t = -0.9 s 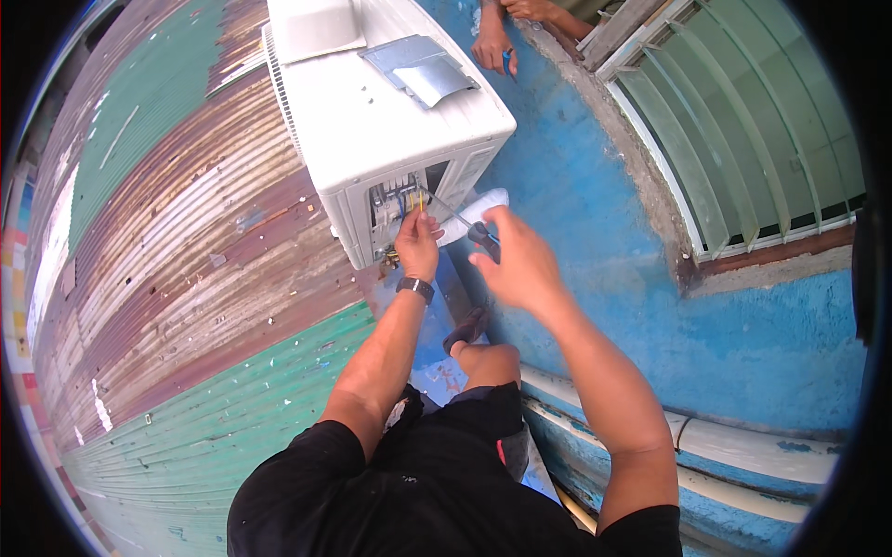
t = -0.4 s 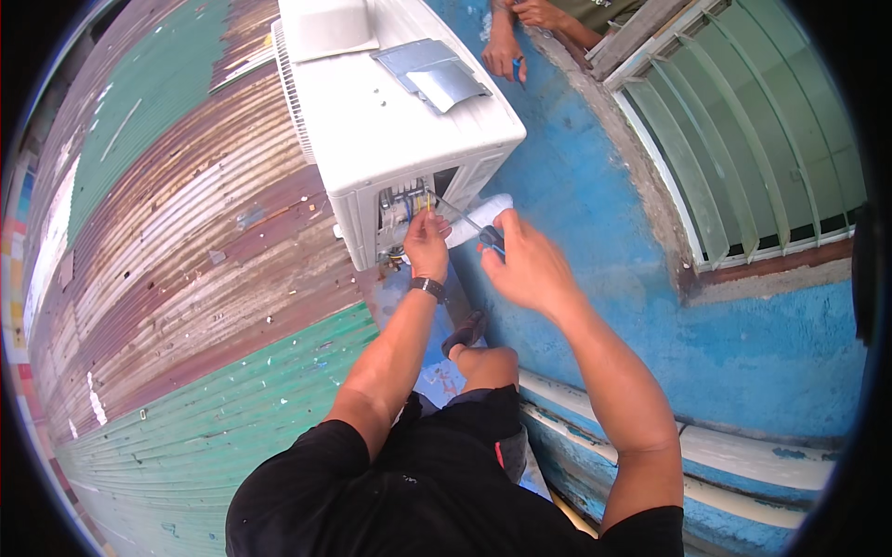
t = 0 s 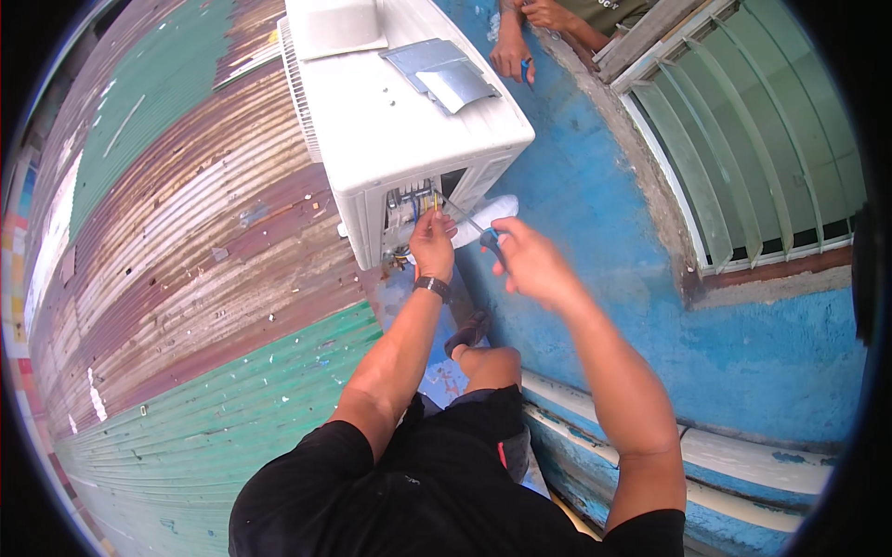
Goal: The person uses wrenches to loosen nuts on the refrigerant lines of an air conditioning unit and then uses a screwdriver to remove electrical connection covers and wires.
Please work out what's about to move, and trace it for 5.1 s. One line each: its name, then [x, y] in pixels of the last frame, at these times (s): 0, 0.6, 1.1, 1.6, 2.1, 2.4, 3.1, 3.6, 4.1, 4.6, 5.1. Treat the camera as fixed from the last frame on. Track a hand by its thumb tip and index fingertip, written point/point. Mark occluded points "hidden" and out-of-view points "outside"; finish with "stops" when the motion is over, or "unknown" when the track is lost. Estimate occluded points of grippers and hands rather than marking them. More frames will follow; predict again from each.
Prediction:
blue-handled screwdriver: [482, 233] [488, 228] [484, 223] [472, 233] [472, 228] [474, 231] [521, 295] [544, 244] [558, 269] [465, 289] [504, 297]
bunch of yellow, blue and black wires: [429, 207] [429, 208] [429, 206] [430, 208] [429, 209] [433, 212] [424, 223] [426, 224] [414, 216] [416, 225] [423, 232]
left hand: [439, 211]/[439, 206] [438, 212]/[440, 207] [437, 213]/[439, 207] [439, 216]/[442, 211] [438, 218]/[442, 211] [441, 218]/[445, 213] [432, 230]/[431, 233] [441, 223]/[405, 229] [411, 222]/[404, 229] [420, 236]/[411, 234] [413, 256]/[392, 243]
right hand: [504, 250]/[507, 230] [504, 239]/[516, 220] [503, 244]/[510, 230] [485, 252]/[476, 235] [489, 265]/[479, 242] [485, 254]/[485, 230] [527, 319]/[528, 299] [539, 276]/[555, 251] [543, 298]/[566, 275] [475, 310]/[477, 294] [501, 322]/[497, 305]

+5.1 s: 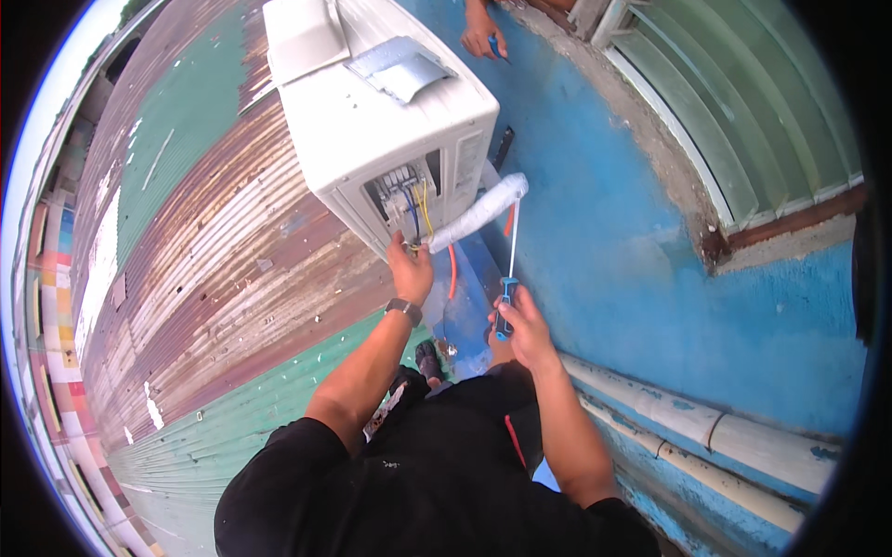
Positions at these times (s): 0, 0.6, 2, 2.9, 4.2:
blue-handled screwdriver: [510, 277] [499, 296] [504, 273] [515, 282] hidden
orange conduit with cable: [453, 265] [453, 265] [476, 270] [482, 257] [470, 172]
left hand: [424, 245]/[403, 235] [432, 311]/[430, 310] [461, 244]/[467, 247] [477, 229]/[479, 230] [496, 183]/[488, 178]
right hand: [507, 303]/[505, 287] [485, 299]/[484, 302] [488, 273]/[486, 269] [502, 281]/[499, 277] [472, 226]/[477, 227]

